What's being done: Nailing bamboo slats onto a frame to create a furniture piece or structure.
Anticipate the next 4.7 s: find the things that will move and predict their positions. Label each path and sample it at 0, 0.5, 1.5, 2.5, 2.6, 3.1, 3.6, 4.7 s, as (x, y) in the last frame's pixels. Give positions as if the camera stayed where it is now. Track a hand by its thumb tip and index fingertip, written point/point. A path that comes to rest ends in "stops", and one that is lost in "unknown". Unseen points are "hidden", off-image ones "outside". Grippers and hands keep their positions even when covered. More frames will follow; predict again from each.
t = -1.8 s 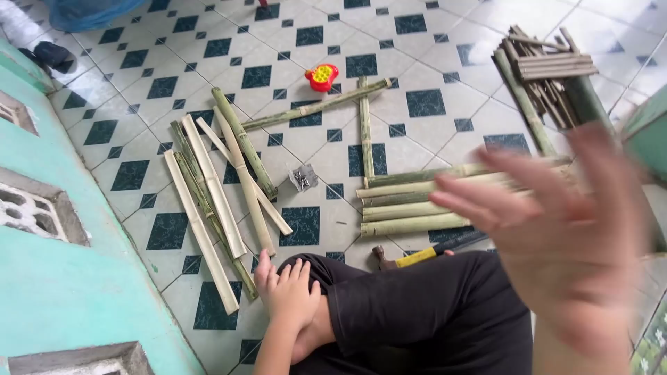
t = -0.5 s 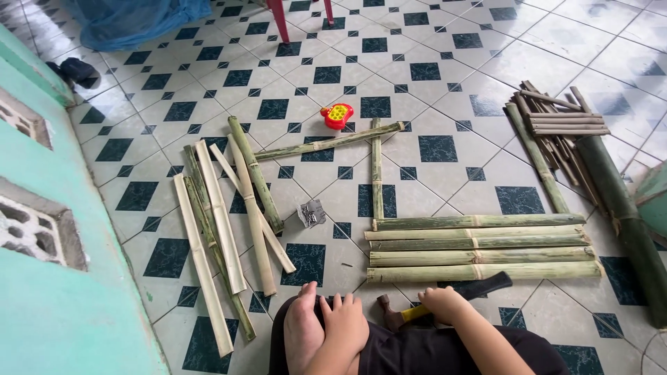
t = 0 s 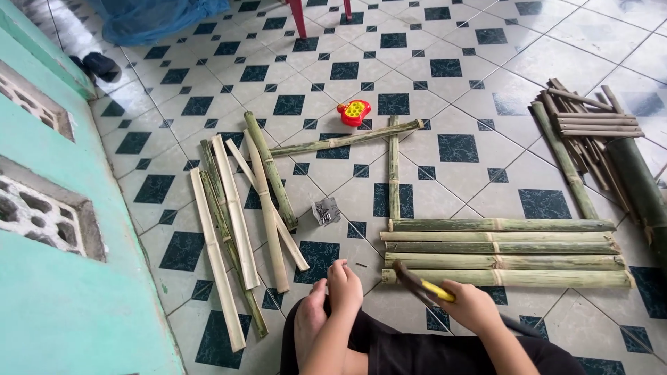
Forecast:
claw hammer with yellow and black handle: (443, 294) (436, 273) (445, 271) (434, 271) (437, 272) (434, 274) (436, 268) (441, 282)
left hand: (346, 268)/(347, 263) (376, 249)/(359, 238) (375, 262)/(361, 238) (384, 237)/(368, 224) stops
right hand: (438, 301)/(444, 298) (429, 278)/(443, 284) (437, 275)/(449, 274) (429, 275)/(445, 278) (433, 276)/(446, 278) (430, 281)/(446, 284) (432, 276)/(448, 279) (444, 292)/(451, 283)

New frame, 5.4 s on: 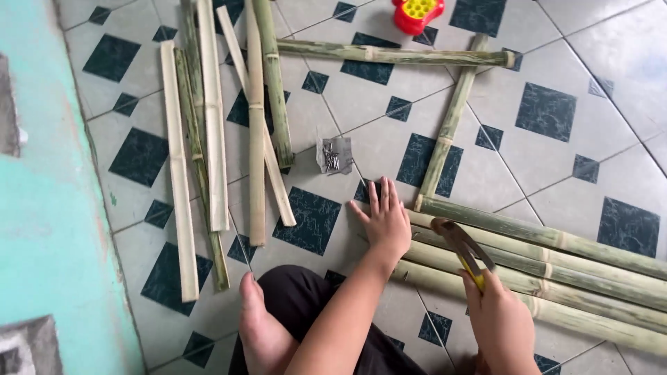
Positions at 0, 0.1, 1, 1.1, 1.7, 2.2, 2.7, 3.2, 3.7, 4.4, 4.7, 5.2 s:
claw hammer with yellow and black handle: (476, 278) (468, 274) (472, 264) (466, 270) (464, 268) (523, 252) (524, 244) (490, 253) (502, 245) (477, 255) (474, 250) (475, 245)
left hand: (403, 207)/(389, 182) (404, 210)/(390, 184) (404, 201)/(391, 177) (404, 202)/(389, 178) (405, 205)/(391, 182) (405, 212)/(396, 187) (414, 243)/(420, 218) (409, 237)/(416, 217) (409, 238)/(415, 217) (409, 230)/(414, 209) (407, 228)/(413, 208) (404, 229)/(410, 206)
right hand: (465, 279)/(480, 287) (455, 282)/(475, 298) (464, 271)/(481, 284) (458, 273)/(469, 274) (455, 277)/(473, 286) (515, 256)/(525, 281) (517, 246)/(526, 274) (479, 255)/(501, 272) (493, 244)/(511, 265) (470, 258)/(485, 266) (462, 254)/(475, 253) (470, 251)/(481, 250)

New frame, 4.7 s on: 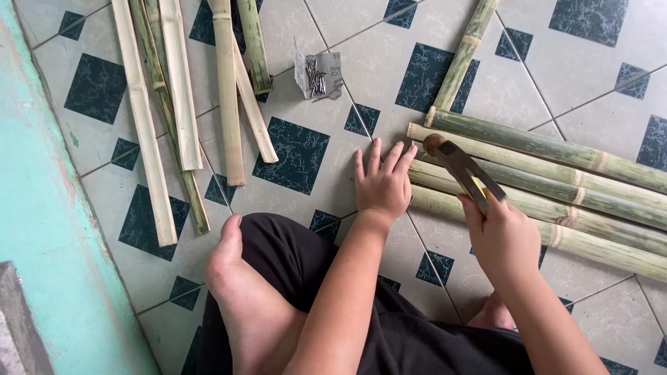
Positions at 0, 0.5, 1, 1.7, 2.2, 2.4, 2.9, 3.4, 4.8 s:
claw hammer with yellow and black handle: (480, 194) (482, 188) (471, 187) (473, 192) (478, 190) (477, 178) (478, 172) (465, 180) (482, 177)
right hand: (466, 199)/(481, 197) (475, 195)/(489, 193) (458, 192)/(480, 206) (461, 188)/(476, 205) (463, 189)/(481, 217) (465, 183)/(479, 206) (465, 184)/(485, 208) (454, 189)/(474, 203) (470, 190)/(490, 208)

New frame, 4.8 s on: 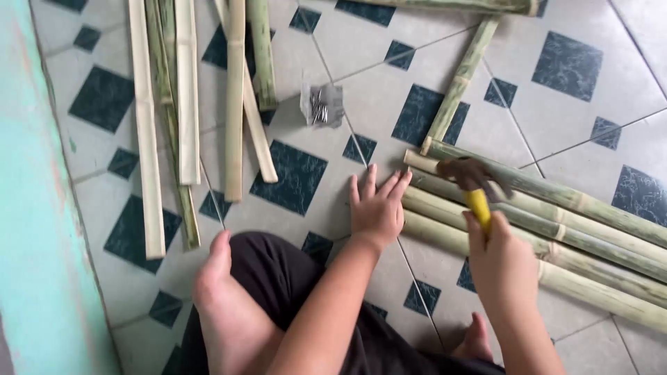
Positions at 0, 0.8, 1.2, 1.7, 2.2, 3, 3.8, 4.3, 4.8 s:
claw hammer with yellow and black handle: (479, 208) (473, 212) (468, 204) (491, 213) (476, 209) (459, 219) (482, 213) (472, 210) (469, 211)
left hand: (398, 199)/(406, 171) (414, 133)/(402, 114) (413, 129)/(409, 112) (412, 133)/(406, 110) (413, 137)/(408, 111) (407, 147)/(400, 118) (399, 134)/(398, 119) (412, 144)/(409, 127) (416, 147)/(412, 125)
right hand: (469, 220)/(486, 238) (464, 215)/(480, 231) (460, 206)/(471, 222) (482, 217)/(495, 214) (471, 224)/(485, 235) (451, 227)/(467, 240) (474, 223)/(484, 239) (466, 217)/(479, 228) (463, 218)/(477, 232)

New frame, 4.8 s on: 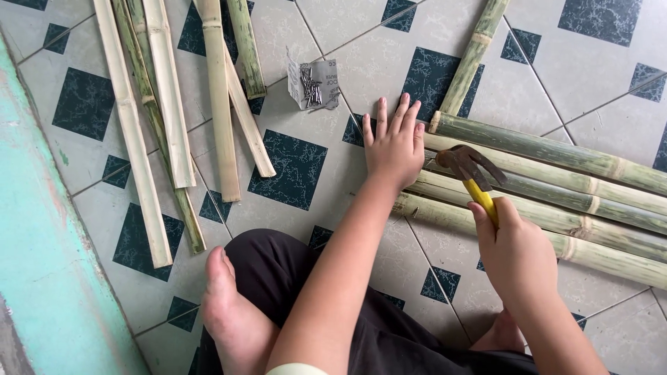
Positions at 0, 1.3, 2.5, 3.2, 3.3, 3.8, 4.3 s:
claw hammer with yellow and black handle: (483, 200) (473, 197) (484, 218) (481, 203) (478, 216) (473, 209) (481, 208)
right hand: (475, 208)/(493, 223) (468, 210)/(489, 225) (475, 225)/(494, 221) (474, 217)/(494, 236) (468, 218)/(485, 225) (462, 218)/(480, 223) (472, 220)/(490, 231)

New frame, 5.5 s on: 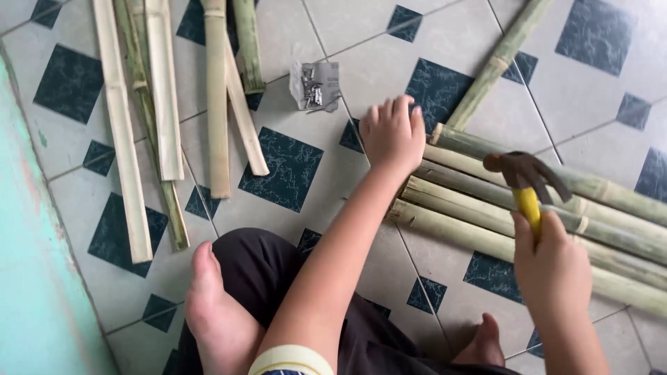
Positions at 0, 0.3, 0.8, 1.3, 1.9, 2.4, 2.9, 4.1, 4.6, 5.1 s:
claw hammer with yellow and black handle: (529, 208) (533, 207) (534, 211) (539, 215) (540, 216) (553, 208) (565, 196) (554, 217) stops
green bamboo frame crosspiece: (503, 53) (502, 53) (505, 53) (494, 54) (486, 59) (492, 60) (494, 56) (470, 38) (466, 33) (458, 35)
left hand: (417, 111)/(409, 105) (484, 99)/(449, 77) (481, 98)/(473, 55) (466, 104)/(453, 58) (457, 109)/(443, 65) (466, 106)/(474, 105) (456, 107)/(469, 95) (454, 98)/(446, 102) (451, 89)/(446, 97) (447, 94)/(442, 101)
right hand: (519, 218)/(535, 241) (523, 213)/(539, 224) (521, 214)/(538, 234) (529, 220)/(542, 240) (531, 222)/(545, 246) (544, 207)/(562, 215) (563, 206)/(578, 213) (401, 234)/(434, 166) (408, 245)/(438, 170) (417, 262)/(437, 184)

